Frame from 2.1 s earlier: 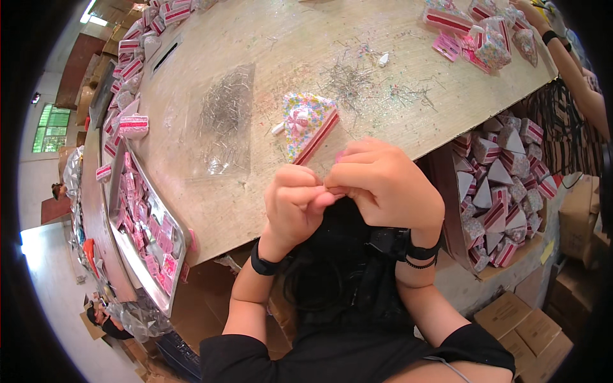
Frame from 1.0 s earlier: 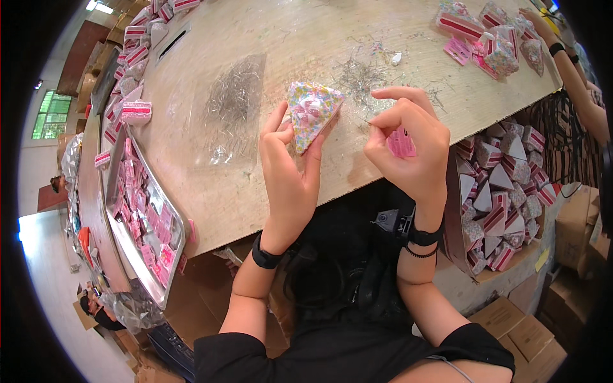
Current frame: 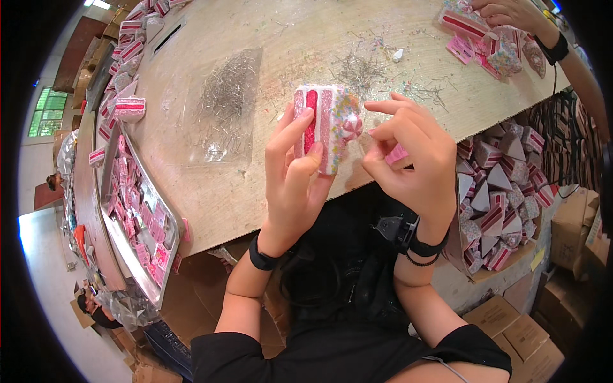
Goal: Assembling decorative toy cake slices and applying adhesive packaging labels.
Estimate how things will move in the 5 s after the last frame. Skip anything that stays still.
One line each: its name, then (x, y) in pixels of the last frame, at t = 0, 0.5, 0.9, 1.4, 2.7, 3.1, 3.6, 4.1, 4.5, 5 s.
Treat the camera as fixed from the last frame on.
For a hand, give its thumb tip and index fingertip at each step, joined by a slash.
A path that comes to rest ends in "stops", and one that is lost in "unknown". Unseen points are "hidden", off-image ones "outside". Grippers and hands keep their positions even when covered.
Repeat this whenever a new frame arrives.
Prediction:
sprinkled toy cake slice: (327, 125) (327, 127) (332, 129) (335, 132) (339, 153) (340, 171) (342, 177) (347, 162) (345, 162) (333, 148)
pink label tag: (397, 153) (401, 151) (401, 160) (400, 160) (412, 164) (412, 164) (404, 161) (396, 157) hidden hidden
left hand: (332, 153)/(318, 154) (329, 157)/(316, 166) (330, 165)/(328, 157) (333, 169)/(331, 162) (350, 173)/(364, 149) (355, 200)/(353, 148) (356, 205)/(354, 139) (351, 185)/(345, 130) (358, 188)/(347, 129) (350, 176)/(336, 120)
right hand: (383, 137)/(383, 136) (381, 137)/(382, 135) (377, 146)/(387, 143) (380, 146)/(387, 143) (390, 155)/(388, 149) (402, 157)/(389, 152) (401, 176)/(374, 158) (393, 129)/(385, 132) (387, 161)/(410, 152) (362, 147)/(375, 150)

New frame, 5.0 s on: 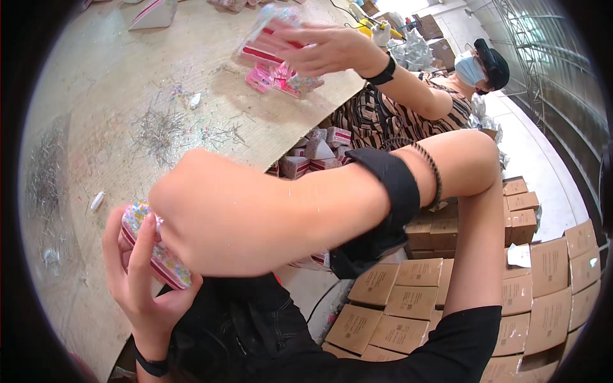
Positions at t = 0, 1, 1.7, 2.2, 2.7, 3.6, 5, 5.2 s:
sprinkled toy cake slice: (155, 247) (172, 248) (169, 248) (176, 238) (168, 257) (257, 302) outside hidden
left hand: (180, 260)/(147, 215) (187, 266)/(161, 223) (187, 263)/(156, 220) (191, 258)/(181, 229) (181, 263)/(189, 244) (252, 319)/(278, 305) (237, 277)/(234, 241) (227, 278)/(238, 242)
right hand: (181, 236)/(192, 230) (185, 230)/(195, 236) (211, 210)/(189, 218) (219, 234)/(215, 234) (208, 235)/(204, 242) (281, 306)/(274, 304) outside unknown

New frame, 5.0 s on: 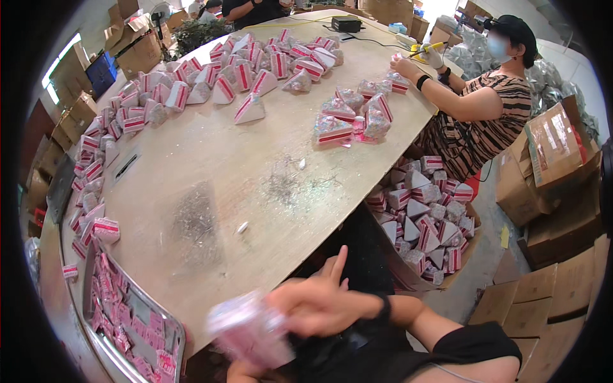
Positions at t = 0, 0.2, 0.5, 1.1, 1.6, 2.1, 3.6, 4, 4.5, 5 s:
left hand: (347, 279)/(344, 249) (342, 288)/(353, 257) (339, 294)/(352, 270) (344, 294)/(350, 280) (334, 295)/(339, 286) (327, 304)/(333, 286) (333, 294)/(339, 285) (295, 261)/(296, 246) (313, 280)/(317, 270) (310, 275)/(312, 268)
right hand: (285, 330)/(268, 320) outside outside (320, 201)/(329, 183) (323, 186)/(322, 181) (319, 180)/(319, 174) (306, 190)/(299, 188) (306, 193)/(303, 185) (307, 186)/(308, 183) (291, 193)/(292, 190)

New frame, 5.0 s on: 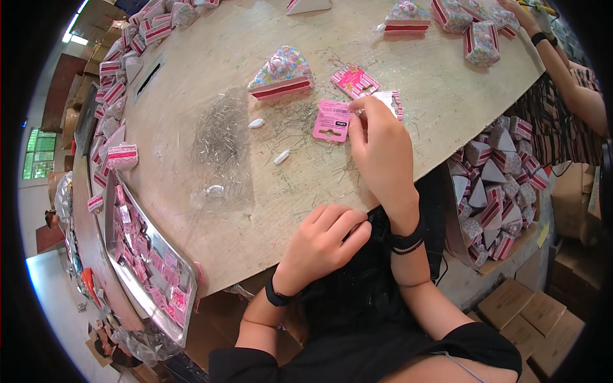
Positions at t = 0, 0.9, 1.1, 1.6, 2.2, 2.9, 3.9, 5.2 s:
pink label tag: (331, 121) (317, 129) (324, 146) (330, 232) (321, 252) (393, 222) (390, 203) hidden
left hand: (357, 232)/(361, 225) (358, 230)/(364, 222) (358, 228)/(366, 214) (323, 255)/(320, 244) (333, 249)/(333, 238) (328, 226)/(342, 227) (321, 193)/(328, 192) (308, 184)/(299, 181)
right hand: (355, 116)/(357, 111) (340, 123)/(331, 113) (350, 133)/(342, 114) (343, 248)/(314, 215) (354, 257)/(344, 244) (357, 233)/(354, 211) (339, 188)/(342, 174) (324, 186)/(328, 178)

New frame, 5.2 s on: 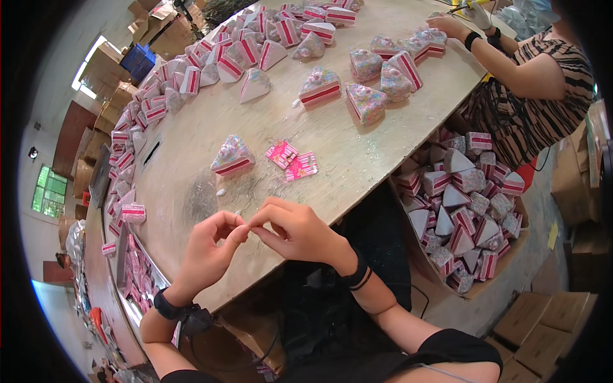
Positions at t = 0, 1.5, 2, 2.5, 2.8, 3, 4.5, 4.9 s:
sprinkled toy cake slice: (233, 156) (238, 142) (269, 192) (271, 192) (269, 192) (265, 187) (277, 197) (281, 209)
pink label tag: hidden (335, 209) hidden hidden hidden hidden (320, 258) (323, 257)
left hand: (247, 231)/(243, 230) (247, 161)/(223, 137) (273, 215)/(252, 191) (276, 211)/(257, 192) (263, 205)/(257, 198) (263, 208)/(257, 209) (273, 225)/(267, 202) (275, 231)/(266, 204)
right hand: (255, 231)/(254, 225) (309, 199)/(308, 195) (316, 215)/(307, 216) (313, 218)/(305, 219) (312, 222)/(305, 222) (312, 228)/(308, 225) (318, 229)/(319, 224) (317, 230)/(322, 228)

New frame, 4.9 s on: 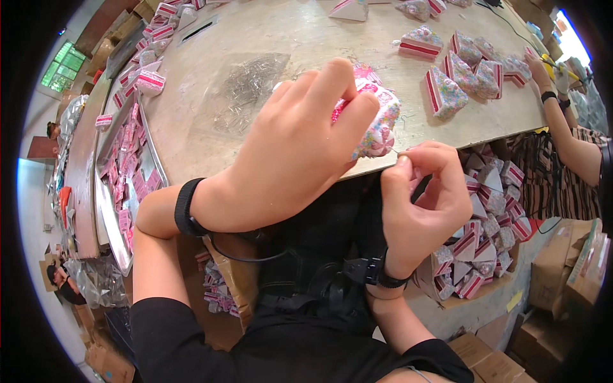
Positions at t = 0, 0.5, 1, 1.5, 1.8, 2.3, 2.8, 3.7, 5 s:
sprinkled toy cake slice: (374, 121) (374, 110) (362, 115) (366, 114) (345, 127) (331, 135) (325, 138) (303, 281) (293, 281)
pink label tag: (391, 193) (397, 193) (406, 186) (404, 184) (387, 180) (383, 173) (372, 220) (358, 269) (326, 271)
left hand: (343, 144)/(369, 104) (343, 135)/(365, 104) (346, 145)/(355, 98) (336, 130)/(339, 117) (336, 149)/(337, 117) (309, 142)/(311, 135) (314, 153)/(314, 126) (299, 299)/(299, 272) (286, 303)/(293, 269)
right hand: (396, 162)/(409, 161) (397, 151)/(397, 153) (393, 151)/(395, 150) (376, 157)/(393, 158) (369, 152)/(388, 153) (359, 163)/(373, 164) (351, 152)/(356, 147) (326, 298)/(321, 287) (366, 249)/(355, 232)

